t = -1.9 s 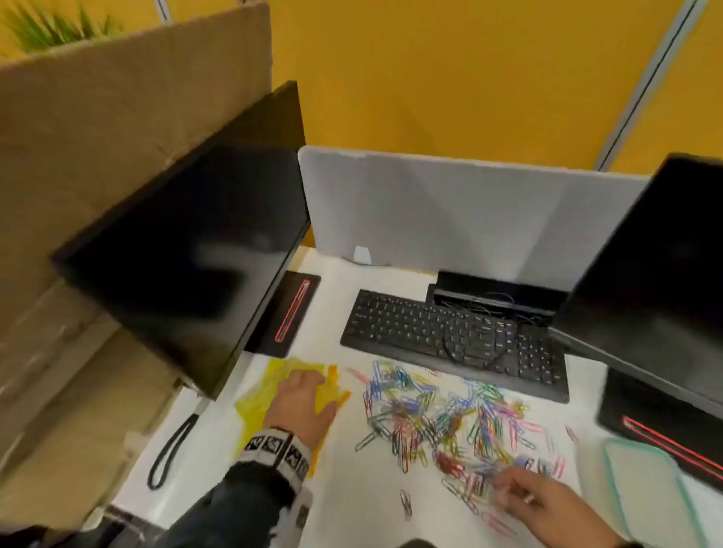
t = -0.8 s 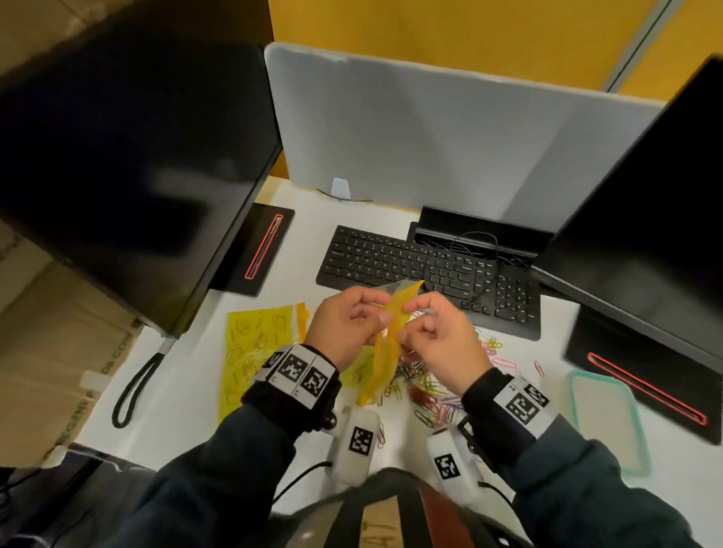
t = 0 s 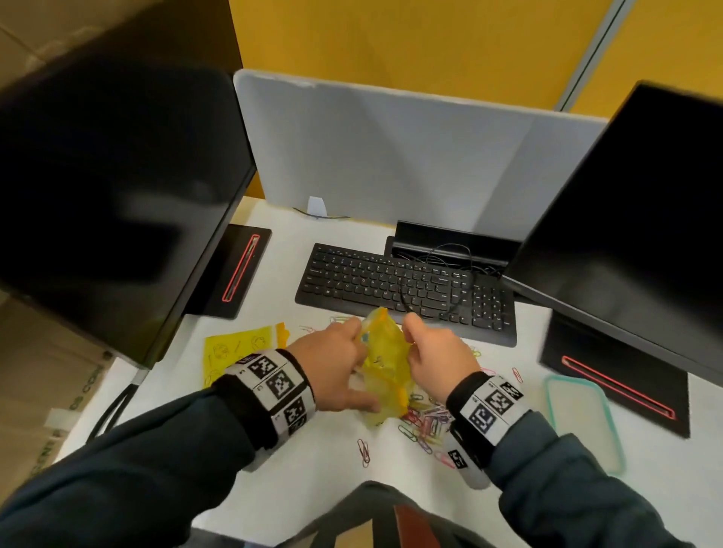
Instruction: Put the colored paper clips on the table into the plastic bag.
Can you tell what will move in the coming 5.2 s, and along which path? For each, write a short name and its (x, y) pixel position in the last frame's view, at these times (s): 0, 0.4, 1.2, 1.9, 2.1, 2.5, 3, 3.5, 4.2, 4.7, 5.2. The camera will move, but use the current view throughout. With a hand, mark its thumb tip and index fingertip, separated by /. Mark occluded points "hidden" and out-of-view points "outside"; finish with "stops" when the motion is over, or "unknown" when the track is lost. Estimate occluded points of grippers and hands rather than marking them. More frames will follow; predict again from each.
yellow plastic zip bag: (385, 364) (380, 342) (369, 370) (400, 353) (386, 352) (392, 351) (400, 369) (415, 367) (381, 346) (381, 350) (390, 357)
pile of colored paper clips: (423, 404) (423, 404) (423, 394) (435, 399) (435, 399) (432, 397) (426, 399) (436, 412) (409, 393) (414, 398) (415, 399)
left hand: (377, 397)/(353, 370) (362, 353)/(358, 350) (356, 359)/(364, 359) (382, 351)/(384, 349) (367, 350)/(369, 348) (373, 346)/(375, 346) (381, 364)/(385, 361) (398, 359)/(403, 359) (362, 343)/(366, 342) (361, 349)/(365, 347) (367, 353)/(371, 354)
right hand: (414, 345)/(407, 334) (429, 341)/(447, 326) (437, 365)/(430, 352) (464, 339)/(461, 322) (519, 384)/(521, 358) (452, 429)/(475, 374) (465, 406)/(454, 402) (438, 332)/(432, 316) (437, 375)/(421, 344) (462, 371)/(450, 339) (446, 421)/(438, 389)

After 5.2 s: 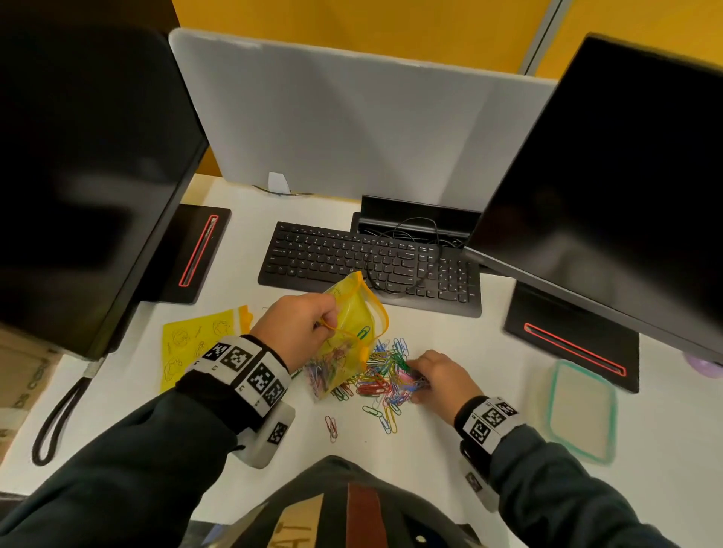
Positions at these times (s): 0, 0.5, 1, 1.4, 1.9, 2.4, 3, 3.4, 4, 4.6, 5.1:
yellow plastic zip bag: (349, 333) (356, 340) (375, 337) (365, 336) (354, 331) (355, 334) (348, 329) (332, 343) (333, 355) (340, 357) (334, 341)
left hand: (326, 331)/(330, 331) (335, 337)/(339, 339) (348, 335)/(357, 335) (342, 333)/(348, 334) (330, 329)/(333, 329) (330, 333)/(336, 333) (328, 327)/(332, 324) (313, 341)/(314, 342) (315, 352)/(315, 354) (318, 353)/(322, 356) (311, 340)/(318, 341)
right hand: (412, 392)/(404, 362) (428, 355)/(421, 347) (403, 295)/(401, 295) (430, 395)/(437, 362) (408, 352)/(404, 345) (409, 325)/(408, 322) (374, 420)/(353, 409) (377, 440)/(372, 418) (401, 390)/(397, 379) (398, 348)/(393, 338) (402, 386)/(388, 319)

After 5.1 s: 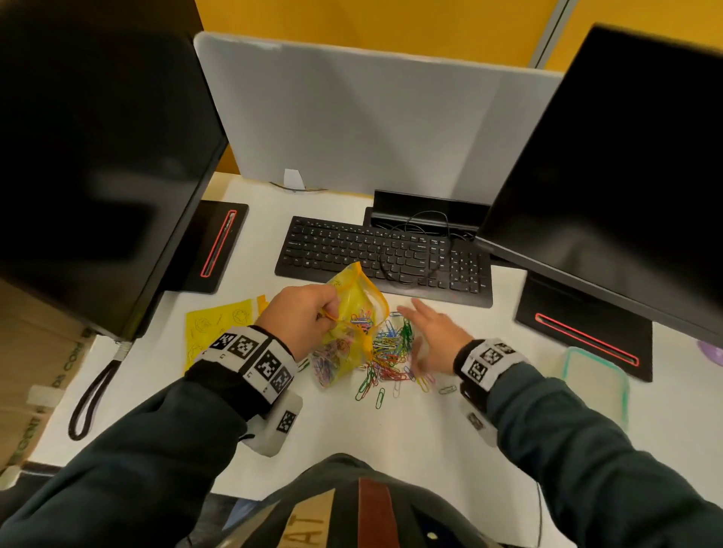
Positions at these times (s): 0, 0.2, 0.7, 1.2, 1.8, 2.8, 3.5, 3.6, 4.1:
yellow plastic zip bag: (351, 323) (347, 313) (352, 325) (357, 341) (345, 308) (331, 325) (357, 315) (346, 311) (334, 320)
pile of colored paper clips: (387, 353) (383, 352) (387, 356) (386, 363) (386, 363) (375, 341) (386, 354) (386, 354) (377, 350)
left hand: (329, 324)/(336, 322) (327, 314)/(332, 312) (331, 324)/(336, 324) (337, 339)/(342, 338) (338, 318)/(330, 315) (323, 336)/(312, 330) (348, 325)/(337, 322) (335, 321)/(321, 322) (328, 328)/(310, 326)
right hand: (415, 372)/(401, 307) (425, 380)/(398, 321) (417, 344)/(410, 339) (413, 307)/(397, 299) (438, 398)/(445, 368) (405, 352)/(394, 343) (365, 266)/(360, 263) (399, 257)/(394, 253) (388, 340)/(377, 325)

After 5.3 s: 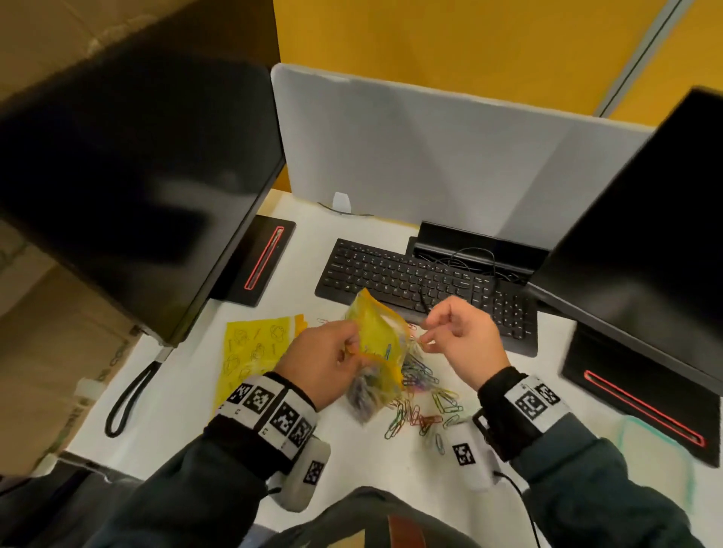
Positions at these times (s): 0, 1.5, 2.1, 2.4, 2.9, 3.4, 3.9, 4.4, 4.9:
yellow plastic zip bag: (376, 355) (387, 369) (337, 363) (337, 365) (368, 367) (368, 369) (304, 369) (327, 370) (372, 371)
pile of colored paper clips: (417, 390) (417, 390) (390, 370) (389, 367) (400, 378) (407, 391) (375, 355) (384, 358) (410, 398)
left hand: (369, 359)/(354, 360) (377, 374)/(362, 372) (328, 369)/(312, 369) (327, 376)/(311, 374) (358, 377)/(344, 376) (357, 374)/(343, 375) (294, 374)/(279, 378) (318, 377)/(303, 380) (368, 382)/(352, 381)
right hand: (446, 334)/(430, 327) (415, 346)/(418, 335) (431, 411)/(431, 378) (429, 437)/(409, 400) (426, 398)/(415, 388) (401, 334)/(393, 310) (392, 399)/(377, 379) (413, 386)/(403, 377) (395, 350)/(378, 347)

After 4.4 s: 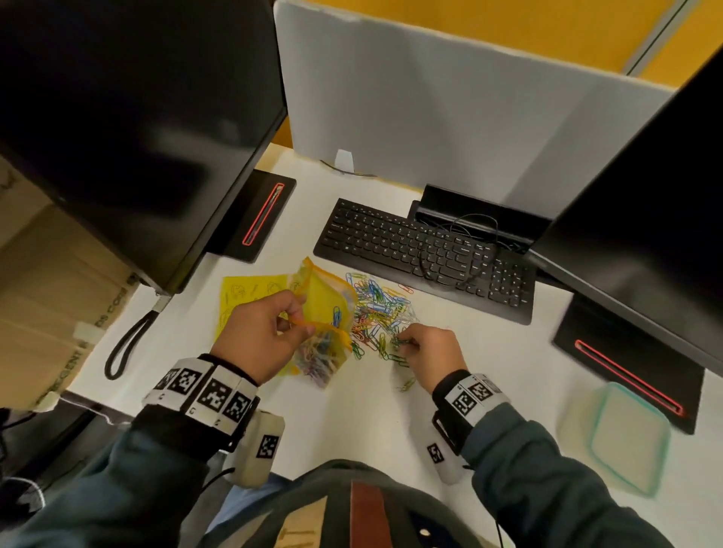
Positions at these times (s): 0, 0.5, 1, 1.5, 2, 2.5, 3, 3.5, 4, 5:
yellow plastic zip bag: (322, 322) (367, 324) (284, 327) (282, 338) (314, 334) (321, 331) (323, 333) (348, 331) (345, 331) (337, 341)
pile of colored paper clips: (380, 316) (403, 351) (359, 305) (340, 318) (340, 318) (340, 318) (360, 308) (377, 309) stops
left hand: (313, 329)/(298, 330) (363, 336)/(347, 333) (277, 337)/(259, 339) (277, 341)/(257, 342) (313, 341)/(292, 341) (318, 339)/(298, 337) (319, 338)/(299, 336) (343, 338)/(325, 335) (337, 336)/(321, 332) (332, 346)/(315, 342)
right hand: (407, 345)/(397, 336) (391, 306)/(374, 304) (349, 334)/(325, 320) (345, 358)/(341, 354) (342, 291)/(342, 278) (387, 323)/(386, 301) (395, 337)/(383, 328) (370, 297)/(364, 275) (428, 388)/(421, 381) (412, 338)/(399, 337)

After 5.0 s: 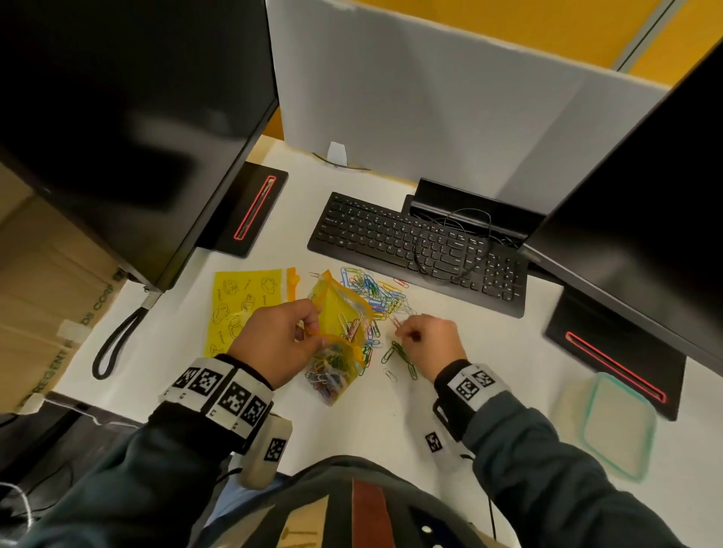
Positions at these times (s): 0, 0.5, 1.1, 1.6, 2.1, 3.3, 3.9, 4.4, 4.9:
left hand: (331, 341)/(314, 338) (330, 342)/(314, 339) (328, 339)/(314, 334) (319, 341)/(303, 338) (316, 341)/(300, 340) (333, 338)/(321, 334) (327, 340)/(314, 337) (322, 342)/(310, 339) (329, 343)/(314, 339)
right hand: (409, 333)/(396, 332) (431, 312)/(427, 294) (401, 352)/(390, 346) (400, 350)/(377, 322) (390, 366)/(393, 330) (352, 296)/(359, 284) (361, 362)/(380, 352) (383, 356)/(375, 349) (350, 297)/(347, 297)

